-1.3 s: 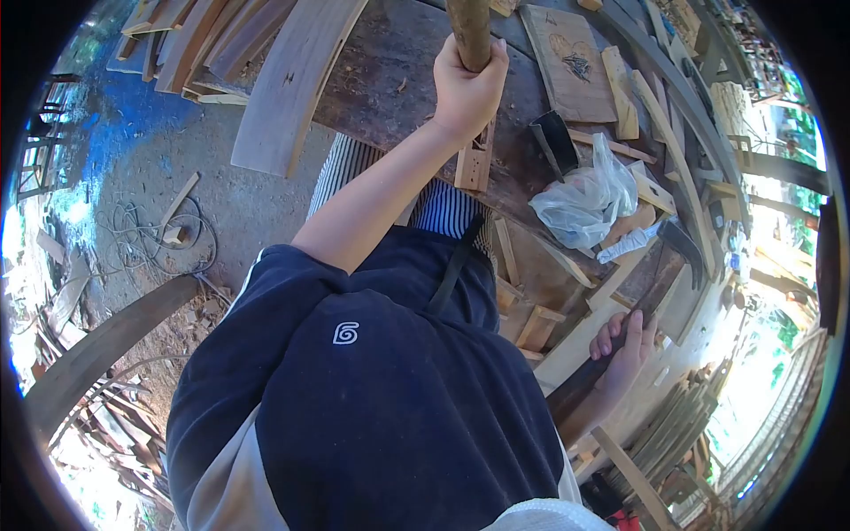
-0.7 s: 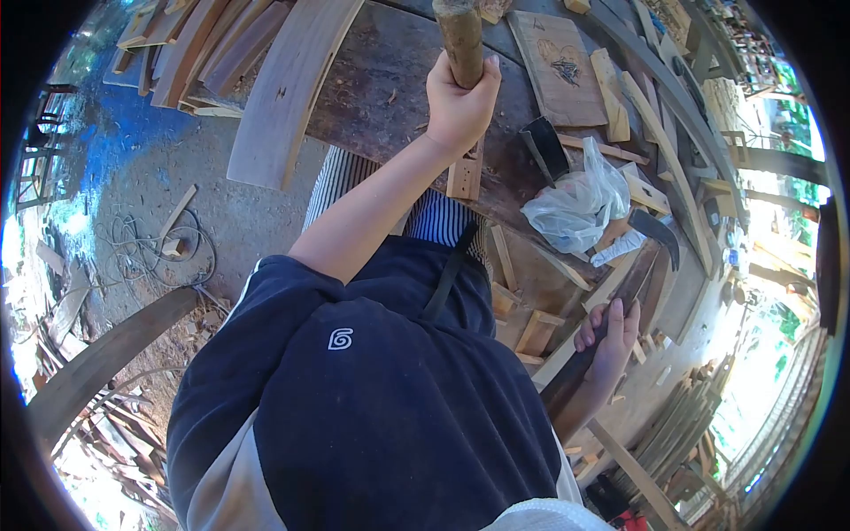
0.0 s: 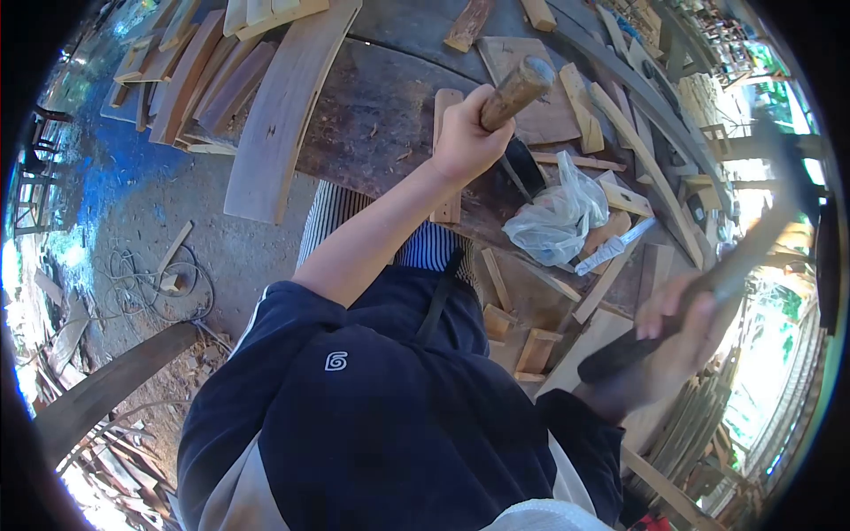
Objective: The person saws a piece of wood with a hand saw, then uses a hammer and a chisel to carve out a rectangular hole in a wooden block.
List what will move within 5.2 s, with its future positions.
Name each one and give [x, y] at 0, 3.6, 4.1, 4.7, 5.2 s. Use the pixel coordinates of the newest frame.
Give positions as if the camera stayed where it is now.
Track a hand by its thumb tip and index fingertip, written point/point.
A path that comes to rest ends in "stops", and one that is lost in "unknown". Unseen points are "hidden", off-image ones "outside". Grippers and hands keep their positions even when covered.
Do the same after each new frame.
wooden-handled chisel: [502, 106] hidden hidden [429, 138] [429, 138]
claw hammer: [711, 289] hidden hidden [700, 481] [641, 455]

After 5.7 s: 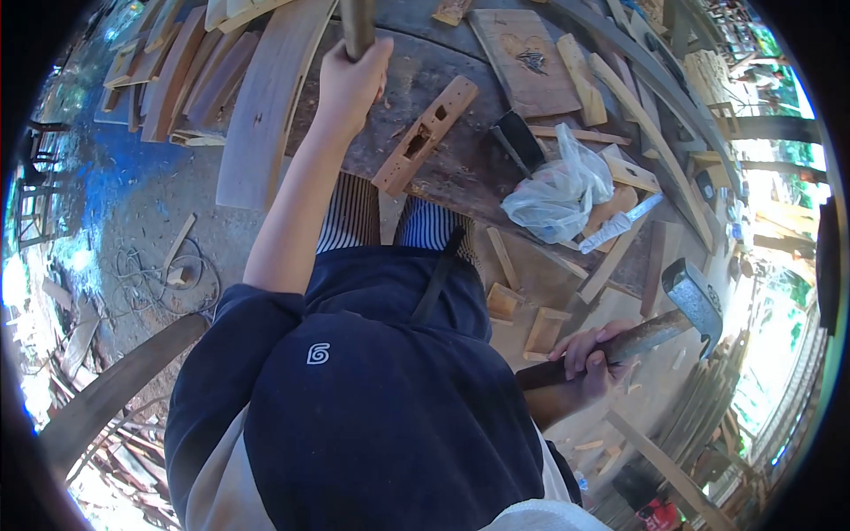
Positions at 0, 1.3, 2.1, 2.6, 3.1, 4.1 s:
wooden-handled chisel: [359, 40] [412, 41] [482, 73] [388, 36] [367, 77] [375, 110]
claw hammer: [624, 345] [602, 299] [667, 180] [640, 244] [539, 248] [460, 185]
left hand: [397, 54]/[386, 69] [437, 36]/[430, 44] [487, 84]/[483, 73] [419, 35]/[412, 44] [388, 82]/[369, 90] [395, 122]/[386, 113]
right hand: [602, 353]/[606, 335] [579, 298]/[582, 287] [662, 184]/[636, 161] [643, 243]/[627, 223] [536, 244]/[531, 245] [448, 189]/[462, 180]

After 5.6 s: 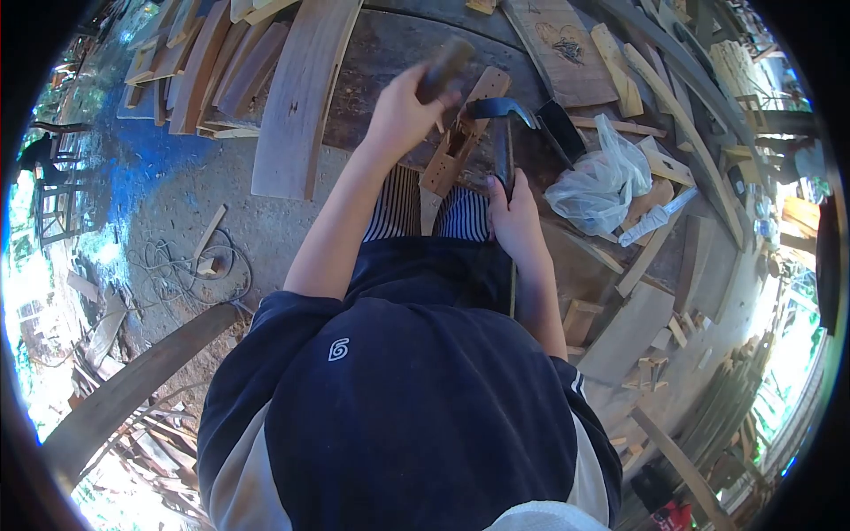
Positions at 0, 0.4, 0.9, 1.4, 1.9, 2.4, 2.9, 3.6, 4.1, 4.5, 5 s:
wooden-handled chisel: [434, 85] [399, 39] [406, 58] [437, 43] [504, 50] [420, 45] [418, 66] [457, 106] [498, 126] [545, 195] [548, 226]
claw hammer: [505, 175] [504, 178] [505, 177] [506, 178] [703, 136] [786, 192] [661, 202] [609, 234] [666, 265] [636, 328] [624, 360]
left hand: [457, 93]/[436, 69] [442, 24]/[426, 36] [436, 38]/[414, 48] [470, 42]/[439, 41] [517, 64]/[492, 40] [456, 49]/[426, 36] [461, 70]/[433, 56] [496, 139]/[464, 132] [499, 163]/[498, 155] [538, 210]/[545, 190] [546, 236]/[544, 218]
right hand: [491, 179]/[504, 170] [492, 179]/[506, 170] [493, 178]/[498, 173] [496, 178]/[496, 182] [698, 124]/[686, 126] [781, 177]/[756, 165] [653, 204]/[641, 205] [601, 231]/[594, 229] [677, 275]/[659, 252] [626, 333]/[630, 309] [617, 369]/[624, 333]

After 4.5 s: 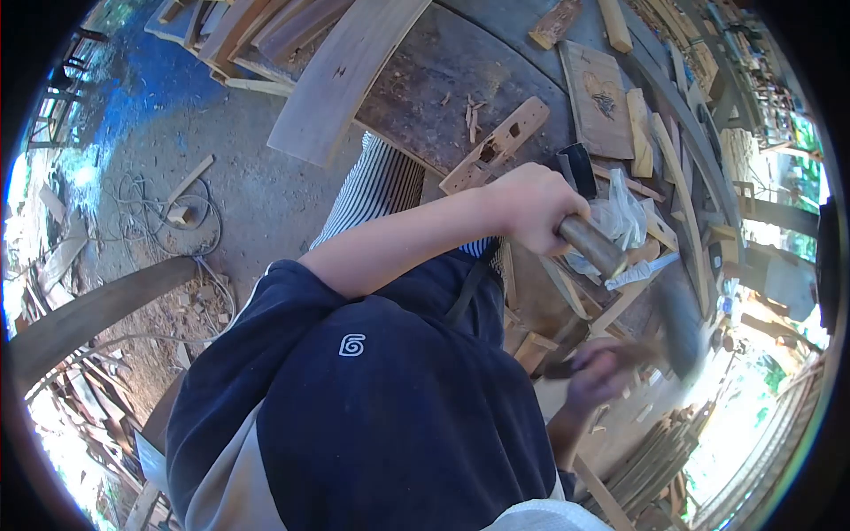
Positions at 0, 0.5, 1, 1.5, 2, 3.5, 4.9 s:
wooden-handled chisel: [568, 227] [563, 255] [477, 215] [591, 256] [584, 256] [569, 210] [593, 173]
claw hammer: [624, 358] [606, 386] [609, 365] [619, 368] [615, 357] [592, 334] [625, 340]
left hand: [559, 239]/[569, 222] [559, 263]/[562, 247] [481, 224]/[494, 209] [583, 261]/[593, 252] [578, 262]/[589, 255] [567, 218]/[573, 204] [592, 184]/[591, 173]
right hand: [616, 362]/[620, 342] [601, 393]/[608, 364] [610, 366]/[600, 352] [623, 369]/[617, 354] [619, 356]/[611, 345] [587, 338]/[592, 332] [653, 319]/[636, 316]

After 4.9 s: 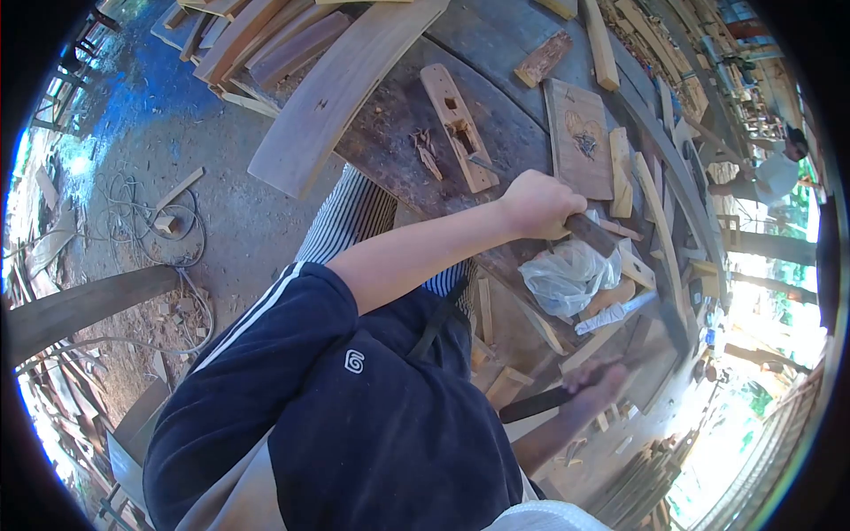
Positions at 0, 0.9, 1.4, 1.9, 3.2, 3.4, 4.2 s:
wooden-handled chisel: [566, 216] [561, 210] [465, 142] [476, 153] [566, 229] [571, 223] [576, 208]
claw hammer: [591, 382] [591, 353] [566, 342] [532, 281] [521, 292] [522, 290] [602, 361]
wooden block with rectangular holes: [460, 127] [460, 127] [457, 120] [444, 134] stops
left hand: [564, 228]/[564, 216] [559, 217]/[561, 205] [468, 154]/[490, 132] [474, 163]/[480, 134] [564, 238]/[572, 223] [571, 230]/[576, 216] [578, 217]/[584, 205]
right hand: [621, 362]/[604, 358] [607, 339]/[588, 343] [577, 335]/[563, 342] [539, 274]/[524, 281] [535, 274]/[522, 280] [535, 273]/[521, 279] [641, 336]/[620, 326]

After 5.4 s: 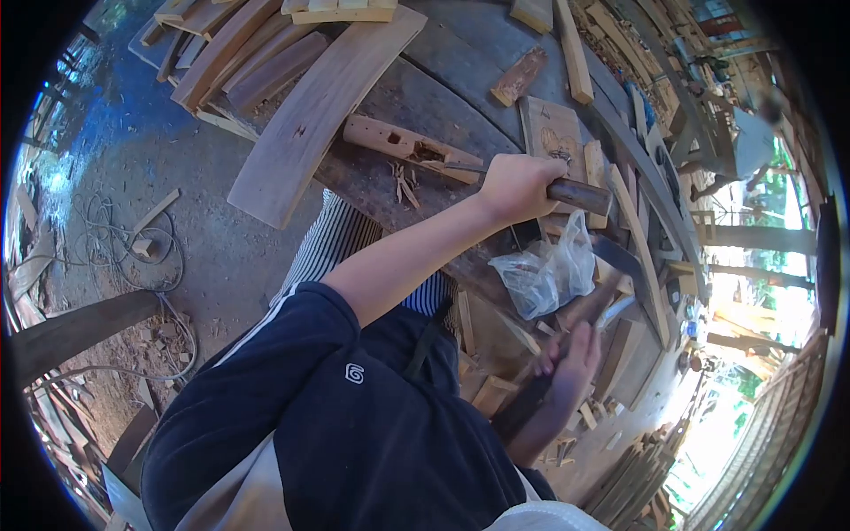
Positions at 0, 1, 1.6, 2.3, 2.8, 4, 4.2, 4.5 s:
wooden-handled chisel: [545, 186] [533, 200] [538, 225] [444, 150] [452, 102] [519, 118] [548, 162] [551, 166]
claw hammer: [574, 332] [612, 369] [600, 366] [554, 342] [549, 345] stops
left hand: [554, 197]/[551, 184] [538, 210]/[540, 194] [548, 215]/[546, 205] [455, 166]/[437, 151] [486, 114]/[463, 120] [533, 120]/[520, 116] [554, 161]/[551, 150] [562, 171]/[558, 158]
right hand: [604, 328]/[582, 331] [634, 334]/[614, 339] [626, 354]/[607, 352] [564, 332]/[551, 339] [554, 338]/[545, 346] [551, 338]/[545, 342] stops

